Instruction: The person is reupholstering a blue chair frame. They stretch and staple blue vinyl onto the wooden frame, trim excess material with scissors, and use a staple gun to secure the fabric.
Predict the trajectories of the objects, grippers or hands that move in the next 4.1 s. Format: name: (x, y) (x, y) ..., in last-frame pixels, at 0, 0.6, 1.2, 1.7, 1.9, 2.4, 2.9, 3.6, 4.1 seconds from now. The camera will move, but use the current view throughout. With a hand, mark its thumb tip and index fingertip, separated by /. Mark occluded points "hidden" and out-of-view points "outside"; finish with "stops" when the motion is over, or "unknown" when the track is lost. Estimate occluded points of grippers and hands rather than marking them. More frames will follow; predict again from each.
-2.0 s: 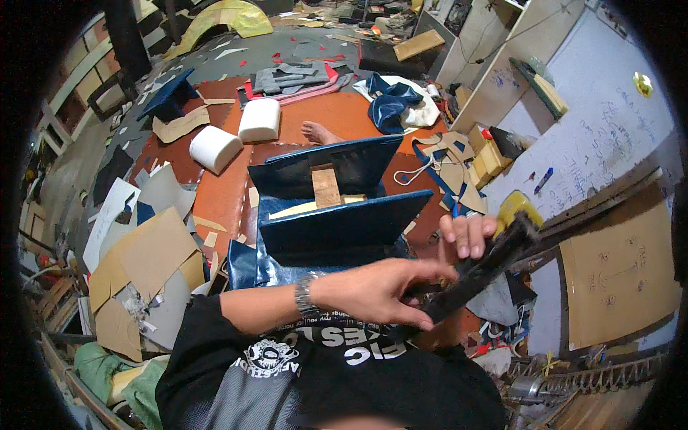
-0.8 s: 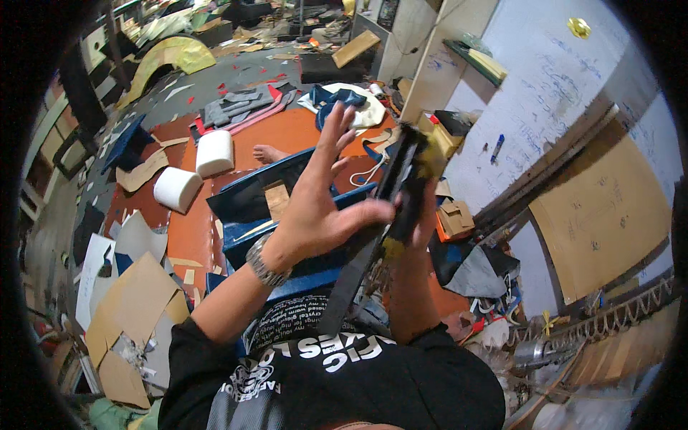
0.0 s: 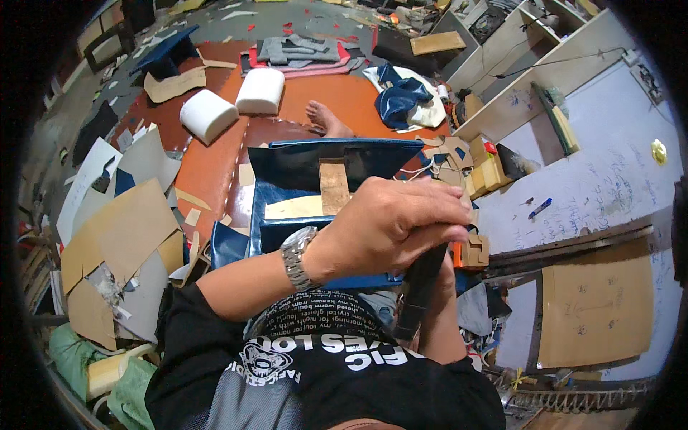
yellow and black pneumatic staple gun: (430, 253) (430, 179) (372, 209) stops
wooden chair frame with blue upholstery: (328, 204) (329, 212) (324, 227) (318, 229) (318, 226) (323, 223) (324, 224) stops
left hand: (455, 239)/(466, 219) (277, 160)/(274, 139) (268, 198)/(263, 198) (278, 204)/(269, 198) (286, 194)/(269, 181) (299, 191)/(286, 174) (290, 197)/(286, 200) (281, 189)/(276, 185) (281, 190)/(271, 193)
right hand: (440, 248)/(416, 220) (444, 206)/(437, 179) (371, 178)/(358, 171) (282, 171)/(281, 163) (301, 168)/(292, 157) (316, 170)/(301, 169) (296, 173)/(289, 164) (285, 165)/(282, 154) (283, 162)/(285, 153)

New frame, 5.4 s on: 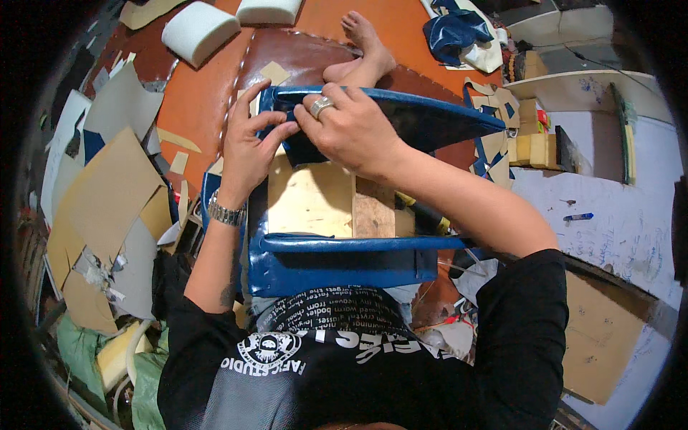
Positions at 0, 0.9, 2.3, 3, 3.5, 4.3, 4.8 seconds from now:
yellow and black pneumatic staple gun: (426, 215) (426, 215) (458, 181) (365, 158) (344, 158) (310, 159) (322, 169)
wooden chair frame with blue upholstery: (344, 204) (345, 191) (353, 188) (334, 198) (329, 201) (334, 205) (344, 201)
left hand: (294, 125)/(284, 116) (296, 121)/(291, 111) (301, 111)/(306, 86) (309, 107)/(316, 80) (308, 108)/(314, 79) (298, 104)/(313, 75) (307, 140)/(295, 107)
right hand: (310, 128)/(311, 114) (351, 119)/(360, 112) (461, 201)/(456, 172) (401, 178)/(399, 137) (380, 174)/(380, 137) (360, 170)/(348, 133) (378, 165)/(371, 147)

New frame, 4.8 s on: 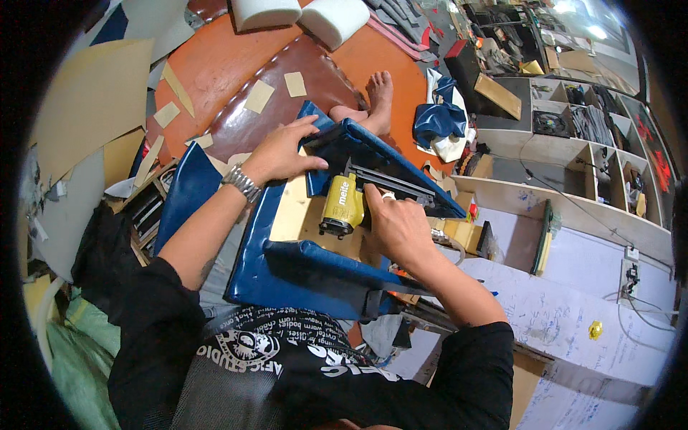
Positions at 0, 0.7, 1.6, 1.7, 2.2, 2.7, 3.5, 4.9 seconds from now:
yellow and black pneumatic staple gun: (357, 204) (328, 192) (391, 161) (373, 165) (331, 176) (531, 247) (322, 288) hidden
wooden chair frame with blue upholstery: (323, 231) (321, 232) (325, 227) (326, 226) (322, 227) (321, 221) (331, 208) (335, 237)
left hand: (315, 165)/(316, 130) (307, 150)/(324, 120) (296, 130)/(313, 114) (296, 134)/(311, 112) (286, 137)/(300, 113) (267, 118)/(274, 108) (408, 161)/(401, 147) (303, 207)/(295, 217)
right hand: (375, 214)/(375, 199) (349, 199)/(351, 189) (369, 168)/(371, 180) (356, 171)/(359, 182) (309, 168)/(315, 178) (541, 246)/(521, 243) (316, 302)/(322, 293) (439, 279)/(418, 292)

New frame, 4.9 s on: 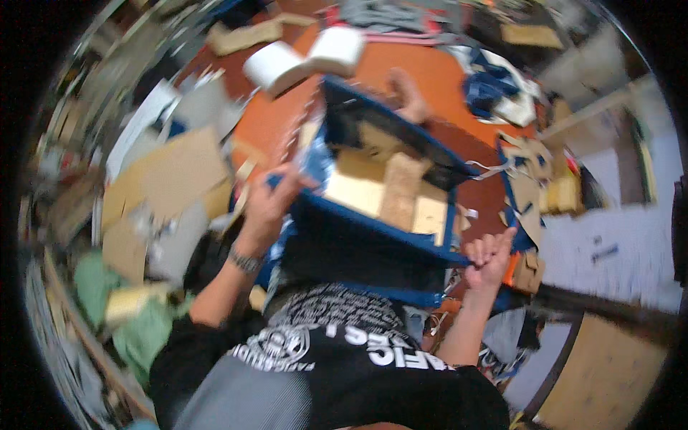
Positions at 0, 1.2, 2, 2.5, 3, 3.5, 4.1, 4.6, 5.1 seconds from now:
wooden chair frame with blue upholstery: (376, 210) (381, 207) (381, 207) (381, 207) (381, 207) (381, 207) (381, 207) (381, 207) (386, 198)
blue vinyl cover piece: hidden (234, 194) (538, 188) (481, 142) (524, 179) (551, 32) (502, 31) (519, 97) (370, 119)
left hand: (294, 172)/(308, 188) (197, 200)/(230, 153) (501, 15)/outside unknown
right hand: (515, 232)/(494, 255) (434, 264)/(431, 172) (551, 149)/(556, 67) (599, 43)/(559, 7) unknown

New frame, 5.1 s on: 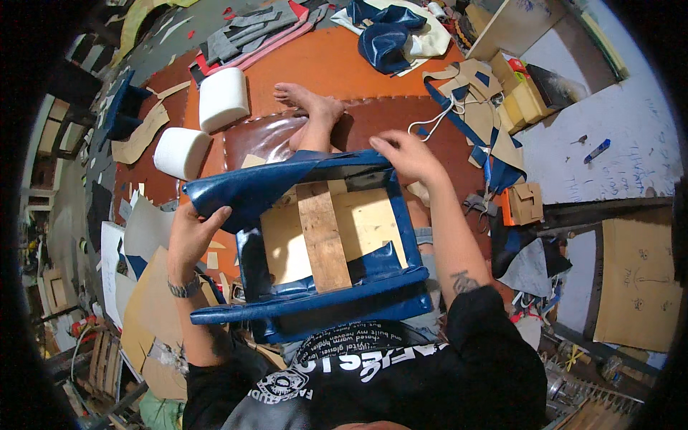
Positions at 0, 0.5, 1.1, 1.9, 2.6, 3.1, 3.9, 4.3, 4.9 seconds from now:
wooden chair frame with blue upholstery: (328, 247) (334, 268) (326, 251) (326, 251) (338, 269) (329, 252) (332, 256) (335, 259) (333, 253)
blue vinyl cover piece: (263, 185) (261, 220) (346, 161) (308, 139) (304, 191) (291, 184) (294, 183) (318, 178) (328, 168)
left hand: (226, 210)/(225, 205) (291, 276)/(280, 245) (190, 139)/(212, 150) (231, 119)/(221, 117) (204, 214)/(176, 172) (207, 205)/(181, 188) (223, 215)/(232, 222) (249, 191)/(243, 152) (288, 179)/(316, 154)
right hand: (370, 138)/(377, 141) (358, 163)/(374, 168) (420, 152)/(412, 149) (385, 147)/(385, 134) (396, 177)/(399, 167) (371, 159)/(371, 154) (386, 167)/(390, 157) (382, 168)/(388, 158) (440, 247)/(444, 249)

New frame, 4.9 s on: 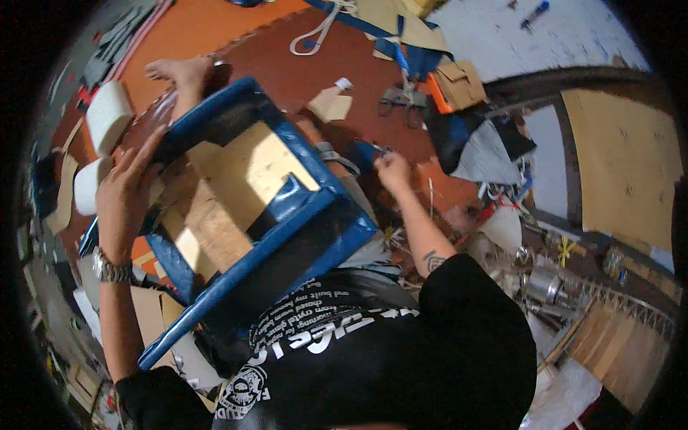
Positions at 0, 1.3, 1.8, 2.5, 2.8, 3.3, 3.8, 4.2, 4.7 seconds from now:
blue vinyl cover piece: (183, 134) (174, 150) (180, 144) (174, 145) (170, 154) (171, 149) (172, 147) (170, 145) (167, 149)
large black-handled scissors: (404, 100) (408, 100) (416, 117) (187, 210) (159, 219) (164, 221) (178, 213) (182, 210) (188, 211)
left hand: (151, 168)/(161, 130) (154, 166)/(171, 152) (151, 170)/(167, 152) (152, 180)/(173, 156) (154, 185)/(173, 158) (159, 184)/(172, 157) (156, 185)/(164, 157) (162, 189)/(163, 166) (166, 184)/(163, 161)
right hand: (373, 159)/(379, 160) (404, 118)/(423, 104) (417, 114)/(413, 114) (232, 187)/(285, 204) (204, 186)/(262, 220) (197, 195)/(245, 219) (199, 191)/(238, 213) (197, 184)/(236, 209) (200, 176)/(236, 209)

